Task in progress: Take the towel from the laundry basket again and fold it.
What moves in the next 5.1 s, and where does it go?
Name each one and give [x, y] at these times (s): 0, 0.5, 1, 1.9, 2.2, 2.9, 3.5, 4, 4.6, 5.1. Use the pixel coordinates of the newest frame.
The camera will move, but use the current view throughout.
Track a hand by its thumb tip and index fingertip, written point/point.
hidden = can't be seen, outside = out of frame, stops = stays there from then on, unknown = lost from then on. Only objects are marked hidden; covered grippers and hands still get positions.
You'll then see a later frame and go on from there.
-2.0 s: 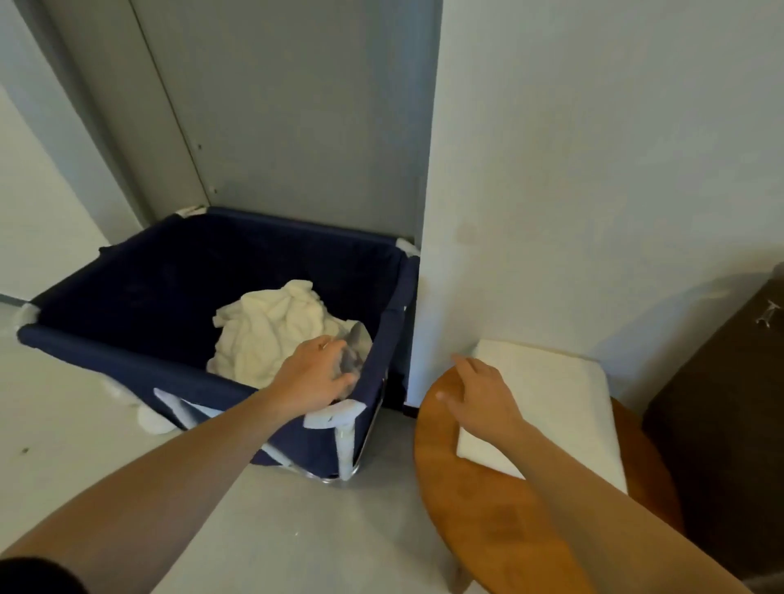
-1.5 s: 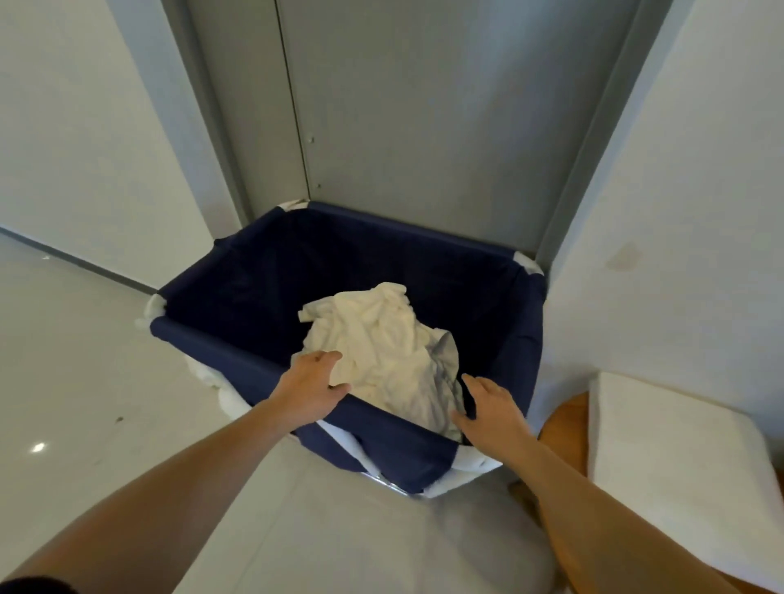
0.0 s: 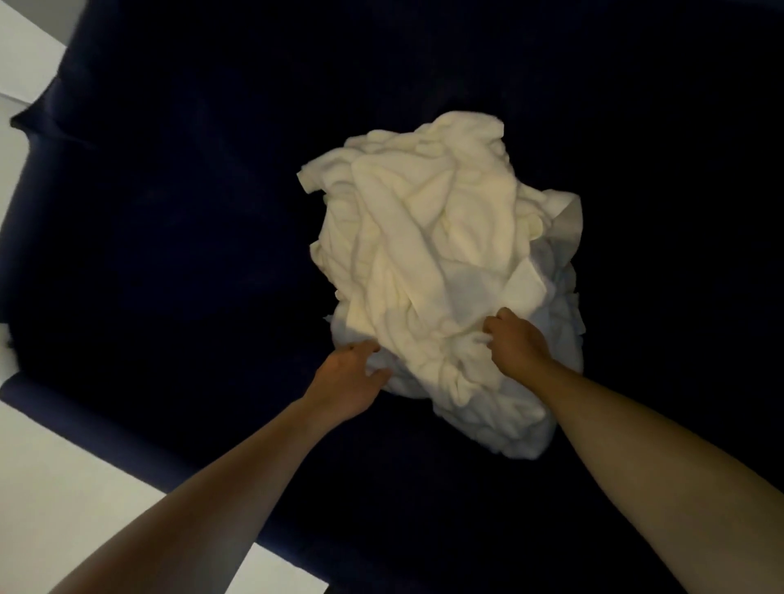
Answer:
white towel: [484, 325] [491, 360] [539, 439] outside outside outside outside outside outside outside
left hand: [382, 365]/[377, 349] [424, 401]/[421, 364] [514, 370]/[521, 350] unknown
right hand: [495, 344]/[492, 338] [480, 389]/[479, 391] [611, 364]/[604, 375] unknown

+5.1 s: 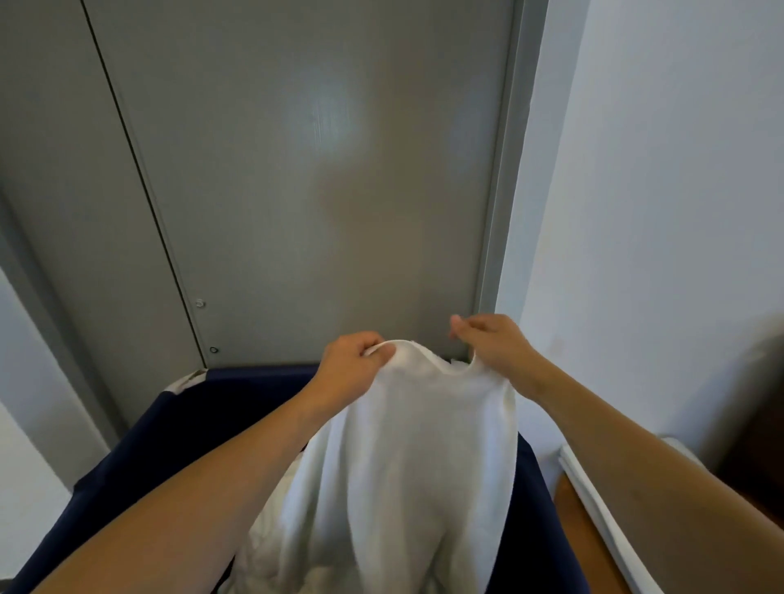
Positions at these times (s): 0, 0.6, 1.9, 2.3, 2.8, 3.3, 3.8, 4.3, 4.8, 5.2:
white towel: [410, 472] [399, 452] [426, 463] [408, 484] [417, 452] [406, 478] [423, 456] [408, 481] [417, 472] [406, 468]
left hand: [388, 346]/[377, 366] [393, 370]/[390, 395] [374, 352]/[370, 369] [411, 332]/[404, 353] [379, 375]/[366, 392] [411, 337]/[405, 355] [398, 385]/[399, 407] [407, 344]/[395, 358] [406, 360]/[388, 378] [368, 348]/[351, 364]
right hand: [452, 316]/[450, 339] [450, 297]/[456, 311] [457, 323]/[476, 340] [397, 364]/[412, 365] [462, 287]/[478, 314] [400, 360]/[398, 338] [445, 308]/[462, 323] [413, 366]/[406, 346] [424, 335]/[443, 349] [440, 345]/[445, 350]

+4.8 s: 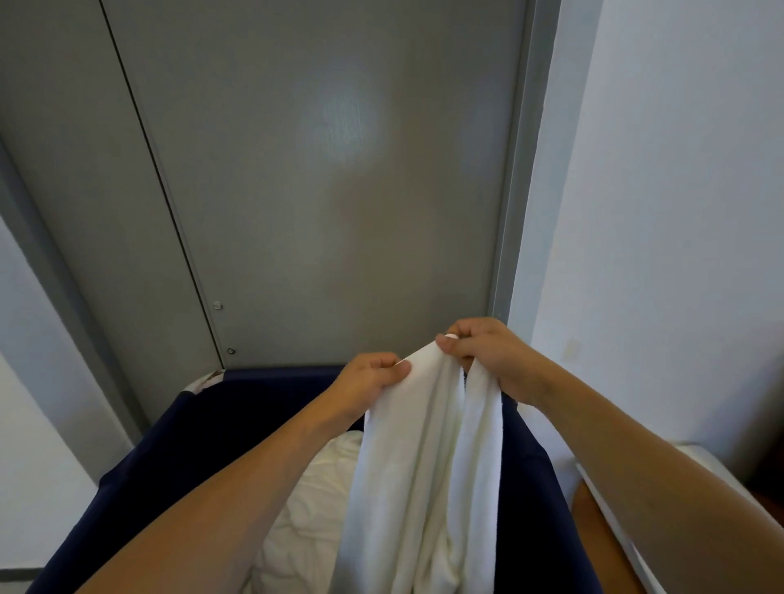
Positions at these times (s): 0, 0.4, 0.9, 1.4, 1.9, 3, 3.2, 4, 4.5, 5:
white towel: [426, 478] [415, 473] [416, 479] [411, 464] [407, 483] [416, 487] [436, 478] [418, 499] [422, 508] [418, 500]
left hand: [415, 364]/[397, 382] [378, 351]/[360, 367] [424, 344]/[412, 363] [367, 372]/[352, 387] [420, 346]/[410, 359] [408, 351]/[402, 362] [385, 350]/[380, 361] [412, 374]/[415, 372] [410, 374]/[421, 377] [415, 355]/[420, 356]
right hand: [434, 339]/[453, 353] [450, 349]/[456, 354] [422, 338]/[434, 359] [483, 321]/[508, 340] [423, 355]/[420, 366] [418, 360]/[437, 373] [432, 358]/[439, 368] [423, 386]/[416, 367] [423, 394]/[415, 380] [414, 363]/[425, 364]

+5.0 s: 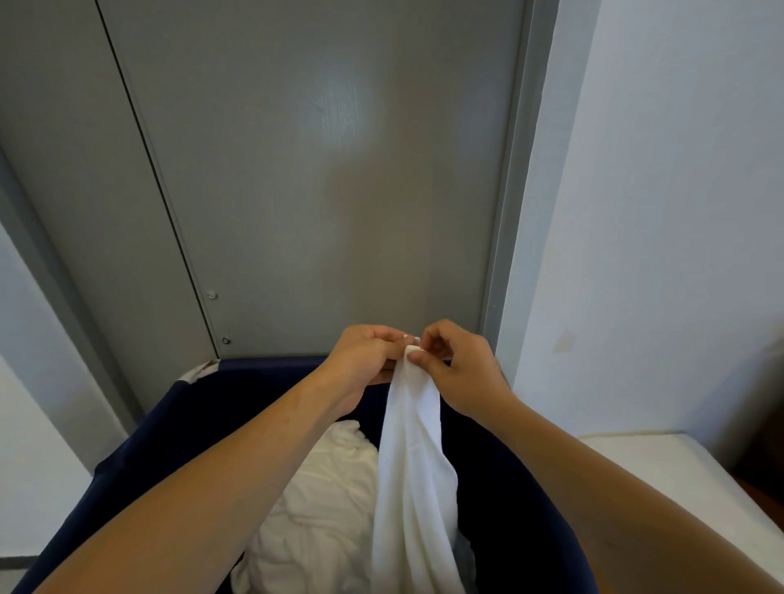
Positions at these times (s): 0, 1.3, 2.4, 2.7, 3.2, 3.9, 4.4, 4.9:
white towel: [414, 484] [384, 405] [375, 414] [371, 426] [389, 467] [368, 482] [366, 488] [381, 489]
left hand: [412, 342]/[417, 344] [383, 233]/[392, 228] [359, 249]/[367, 253] [335, 280]/[352, 277] [383, 345]/[369, 331] [397, 339]/[402, 342] [399, 344]/[392, 347] [372, 341]/[372, 350]
right hand: [411, 351]/[422, 352] [380, 324]/[404, 336] [419, 353]/[431, 356] [443, 355]/[443, 363] [445, 376]/[432, 372] [394, 397]/[406, 389] [398, 415]/[408, 428] [420, 395]/[422, 401]

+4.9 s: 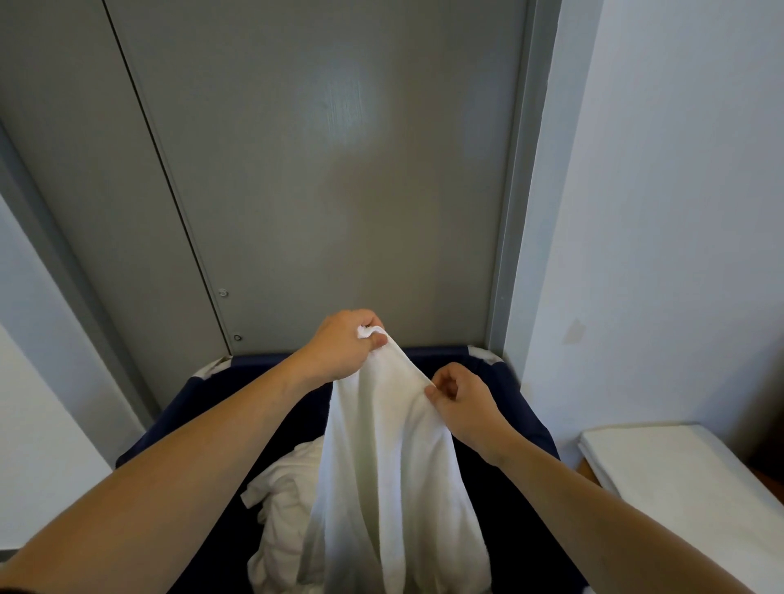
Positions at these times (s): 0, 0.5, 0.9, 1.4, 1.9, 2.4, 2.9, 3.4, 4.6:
white towel: [392, 478] [398, 482] [394, 476] [387, 479] [405, 468] [410, 478] [414, 469] [414, 469] [397, 475]
left hand: [380, 334]/[381, 342] [416, 373]/[403, 358] [404, 335]/[411, 337] [400, 337]/[404, 341] [352, 336]/[352, 340] [431, 380]/[419, 313] [409, 350]/[400, 347] [385, 361]/[395, 344] [388, 364]/[376, 364]
right hand: [429, 386]/[431, 392] [418, 360]/[418, 365] [416, 394]/[414, 379] [414, 406]/[425, 432] [447, 365]/[450, 369] [436, 353]/[435, 338] [425, 408]/[439, 401] [437, 374]/[454, 374] [441, 454]/[458, 454]

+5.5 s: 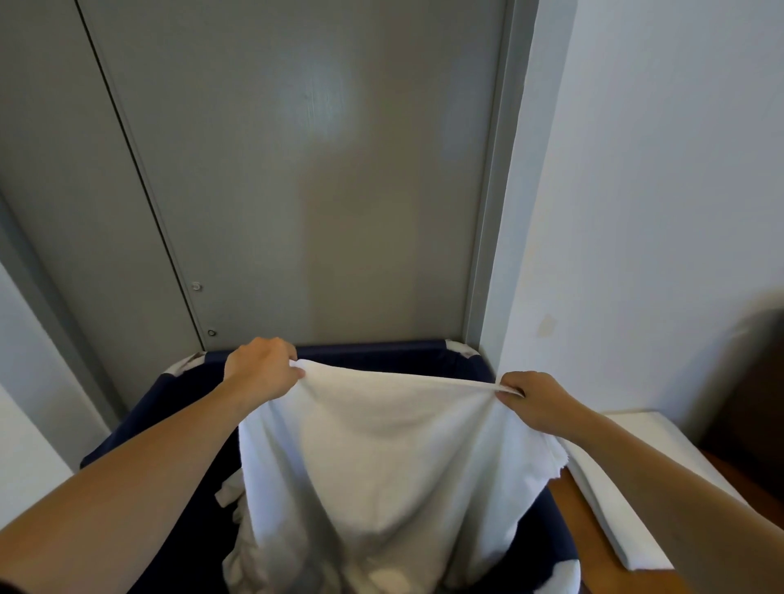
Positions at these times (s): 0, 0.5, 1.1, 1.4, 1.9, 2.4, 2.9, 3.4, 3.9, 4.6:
white towel: [394, 465] [393, 471] [401, 487] [408, 485] [392, 486] [385, 486] [382, 485] [403, 488] [408, 494] [406, 496]
left hand: [303, 366]/[292, 356] [286, 363]/[300, 351] [438, 419]/[431, 357] [424, 383]/[420, 392] [392, 379]/[389, 391] [378, 372]/[381, 382] [379, 382]/[370, 389] [404, 332]/[385, 356] [403, 352]/[413, 375] [402, 383]/[403, 379]
right hand: [500, 389]/[500, 401] [493, 393]/[494, 393] [435, 388]/[435, 382] [433, 403]/[440, 397] [469, 425]/[464, 418] [425, 438]/[445, 385] [456, 406]/[454, 402] [408, 363]/[396, 358] [420, 394]/[393, 372] [416, 376]/[402, 370]

